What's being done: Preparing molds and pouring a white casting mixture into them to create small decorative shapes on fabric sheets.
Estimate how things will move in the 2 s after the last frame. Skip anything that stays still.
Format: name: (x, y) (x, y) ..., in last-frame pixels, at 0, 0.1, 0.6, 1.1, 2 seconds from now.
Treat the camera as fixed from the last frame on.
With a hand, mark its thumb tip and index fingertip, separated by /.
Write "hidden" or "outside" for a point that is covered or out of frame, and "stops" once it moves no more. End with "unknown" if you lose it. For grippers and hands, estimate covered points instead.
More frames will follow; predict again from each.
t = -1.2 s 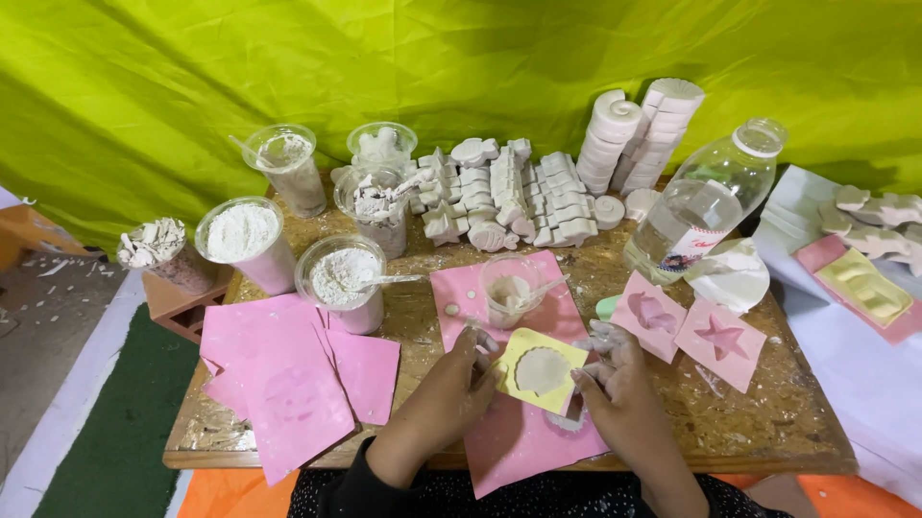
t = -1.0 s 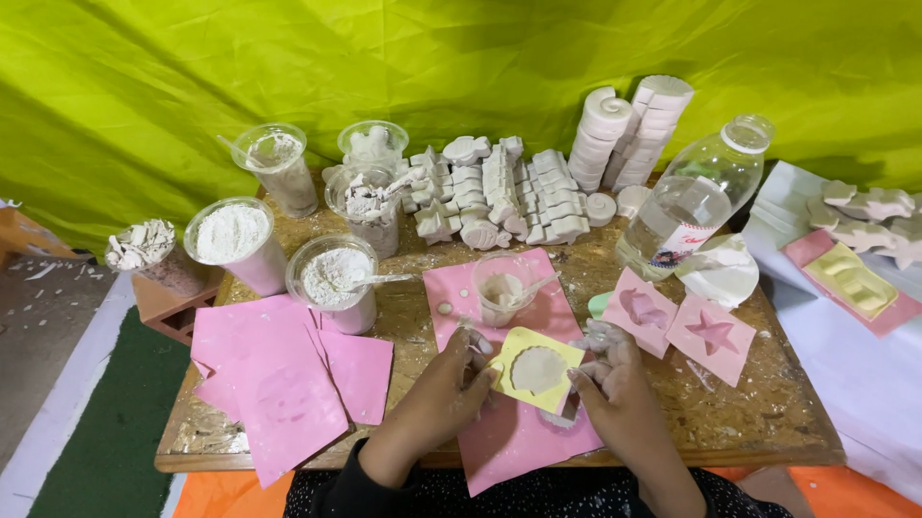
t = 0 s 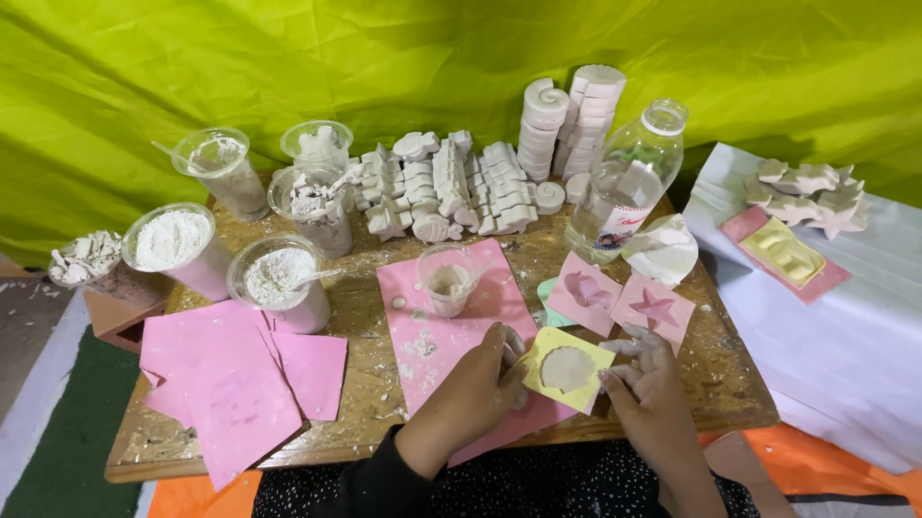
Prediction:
yellow silicone mold with round cavity: (566, 368) (578, 370) (618, 371) stops
left hand: (526, 365)/(515, 370) (535, 365)/(526, 371) (578, 368)/(574, 366) (585, 377)/(574, 375) (440, 373)/(430, 378)
right hand: (603, 371)/(620, 333) (613, 370)/(633, 331) (655, 372)/(674, 331) (696, 362)/(696, 331) (691, 358)/(703, 356)

